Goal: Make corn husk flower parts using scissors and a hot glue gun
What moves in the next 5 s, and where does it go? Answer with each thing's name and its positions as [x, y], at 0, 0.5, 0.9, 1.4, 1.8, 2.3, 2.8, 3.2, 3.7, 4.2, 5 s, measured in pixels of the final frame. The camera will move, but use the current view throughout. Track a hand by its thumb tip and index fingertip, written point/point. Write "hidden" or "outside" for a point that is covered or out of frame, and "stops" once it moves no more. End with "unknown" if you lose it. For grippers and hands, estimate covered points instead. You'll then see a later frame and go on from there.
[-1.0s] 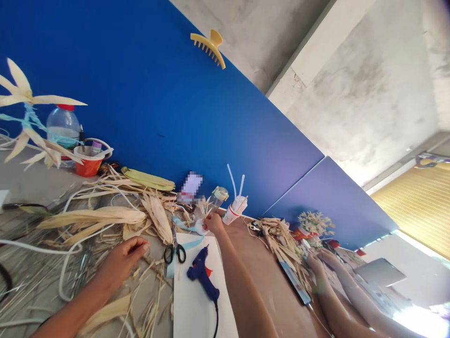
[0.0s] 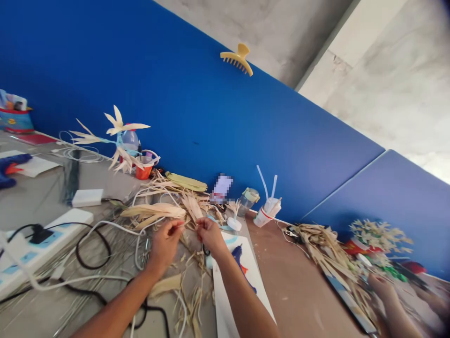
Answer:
left hand: [183, 226]/[183, 223] [190, 232]/[193, 231] [180, 220]/[181, 219] [181, 220]/[181, 220] [183, 223]/[184, 223] [184, 230]/[187, 233] [179, 254]/[182, 260] [180, 231]/[180, 236] [181, 225]/[182, 224] [184, 228]/[182, 231] [191, 239]/[190, 241]
right hand: [198, 227]/[194, 223] [184, 216]/[178, 208] [188, 215]/[185, 207] [183, 255]/[182, 255] [186, 246]/[186, 246] [203, 238]/[196, 236] [212, 234]/[216, 224] [217, 233]/[215, 226] [170, 265]/[165, 262] [191, 247]/[186, 249] [195, 239]/[195, 239]

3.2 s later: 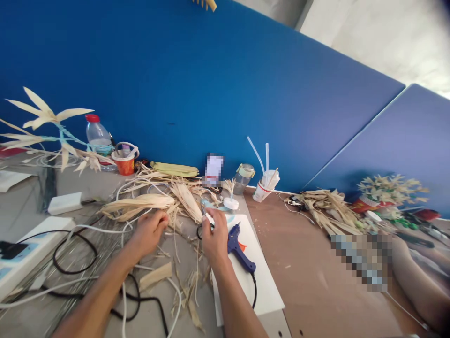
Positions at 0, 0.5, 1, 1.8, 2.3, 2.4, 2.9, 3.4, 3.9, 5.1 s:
left hand: [167, 222]/[169, 226] [166, 216]/[169, 215] [170, 219]/[170, 222] [179, 228]/[180, 230] [179, 220]/[180, 220] [182, 223]/[181, 225] [188, 229]/[187, 227] [190, 232]/[193, 227] [190, 231]/[190, 232] [188, 230]/[189, 231]
right hand: [205, 219]/[204, 211] [162, 256]/[157, 254] [180, 236]/[175, 238] [182, 228]/[183, 227] [207, 215]/[209, 208] [203, 219]/[204, 212] [197, 219]/[199, 210] [195, 219]/[198, 206] [194, 219]/[194, 207] [190, 225]/[189, 225]

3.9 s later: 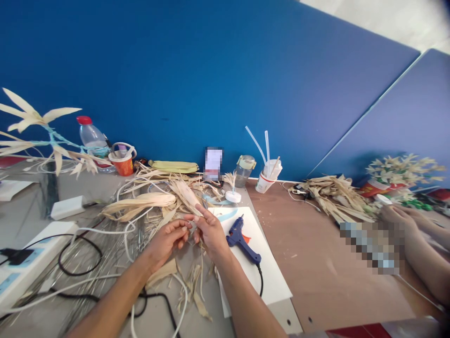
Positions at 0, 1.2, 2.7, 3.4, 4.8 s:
rectangular corn husk piece: [162, 272] [162, 272] [160, 275] [191, 216] [195, 217]
left hand: [191, 228]/[191, 228] [190, 227]/[191, 228] [167, 211]/[165, 209] [179, 219]/[179, 218] [183, 228]/[188, 225]
right hand: [195, 216]/[194, 203] [191, 221]/[190, 222] [167, 259]/[164, 250] [195, 217]/[196, 222] [192, 221]/[194, 220]

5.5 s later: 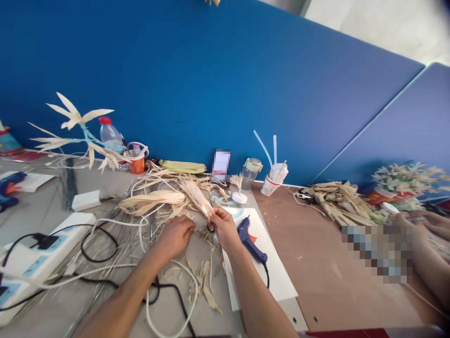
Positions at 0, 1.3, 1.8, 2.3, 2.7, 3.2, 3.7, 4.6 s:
rectangular corn husk piece: [207, 212] [197, 220] [198, 220] [195, 228] [196, 225] [196, 224] [184, 216] [183, 216]
left hand: [190, 229]/[197, 230] [194, 220]/[194, 213] [196, 219]/[190, 220] [199, 222]/[197, 221] [196, 220]/[195, 220] [195, 219]/[192, 219] [186, 211]/[182, 214] [185, 212]/[182, 216]
right hand: [208, 214]/[209, 217] [208, 226]/[199, 223] [200, 220]/[203, 223] [199, 220]/[200, 225] [202, 217]/[204, 222] [204, 215]/[206, 220] [222, 205]/[218, 210] [230, 200]/[225, 200]

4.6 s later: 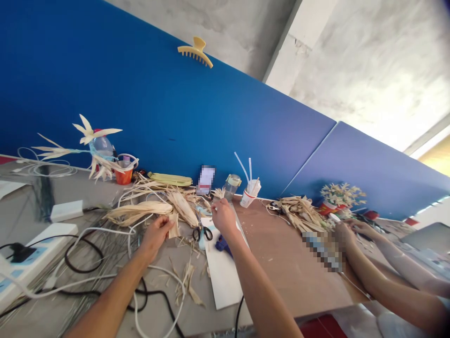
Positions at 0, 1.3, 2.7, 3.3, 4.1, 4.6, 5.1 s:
black-handled scissors: [201, 228] [203, 227] [190, 226] [198, 226] [188, 245] [184, 244] [186, 242]
rectangular corn husk piece: [173, 225] [174, 226] [182, 228] [182, 225] [169, 217] [173, 220] [174, 219]
left hand: [176, 221]/[172, 226] [175, 221]/[172, 225] [184, 225]/[180, 227] [182, 224]/[178, 226] [168, 214]/[162, 217] [174, 216]/[168, 221] [175, 218]/[170, 220]
right hand: [216, 210]/[212, 211] [203, 232]/[207, 227] [185, 231]/[187, 221] [193, 226]/[195, 219] [186, 253]/[183, 249] [180, 249]/[176, 246] [179, 247]/[177, 244]

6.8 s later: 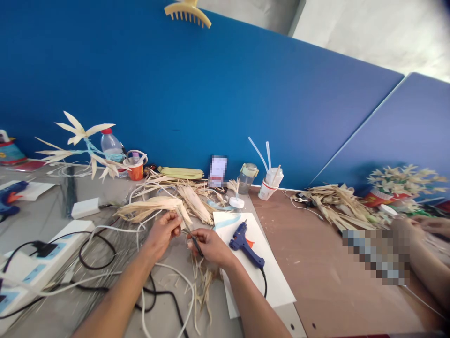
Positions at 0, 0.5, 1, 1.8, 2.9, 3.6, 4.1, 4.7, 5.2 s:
black-handled scissors: [193, 239] [195, 238] [208, 223] [205, 220] [197, 235] [197, 236] [196, 240] [195, 241] [201, 236]
rectangular corn husk piece: [184, 216] [184, 222] [196, 229] [191, 225] [178, 221] [179, 221] [175, 221] stops
left hand: [184, 219]/[179, 221] [187, 221]/[182, 223] [197, 233]/[194, 234] [190, 222]/[185, 224] [176, 212]/[173, 213] [175, 212]/[169, 206] [174, 211]/[167, 206] stops
right hand: [185, 245]/[186, 241] [188, 242]/[187, 237] [199, 226]/[203, 211] [201, 227]/[201, 216] [197, 245]/[195, 241] [195, 246]/[192, 240] [194, 248]/[189, 240] [193, 250]/[189, 242] [194, 242]/[193, 237]

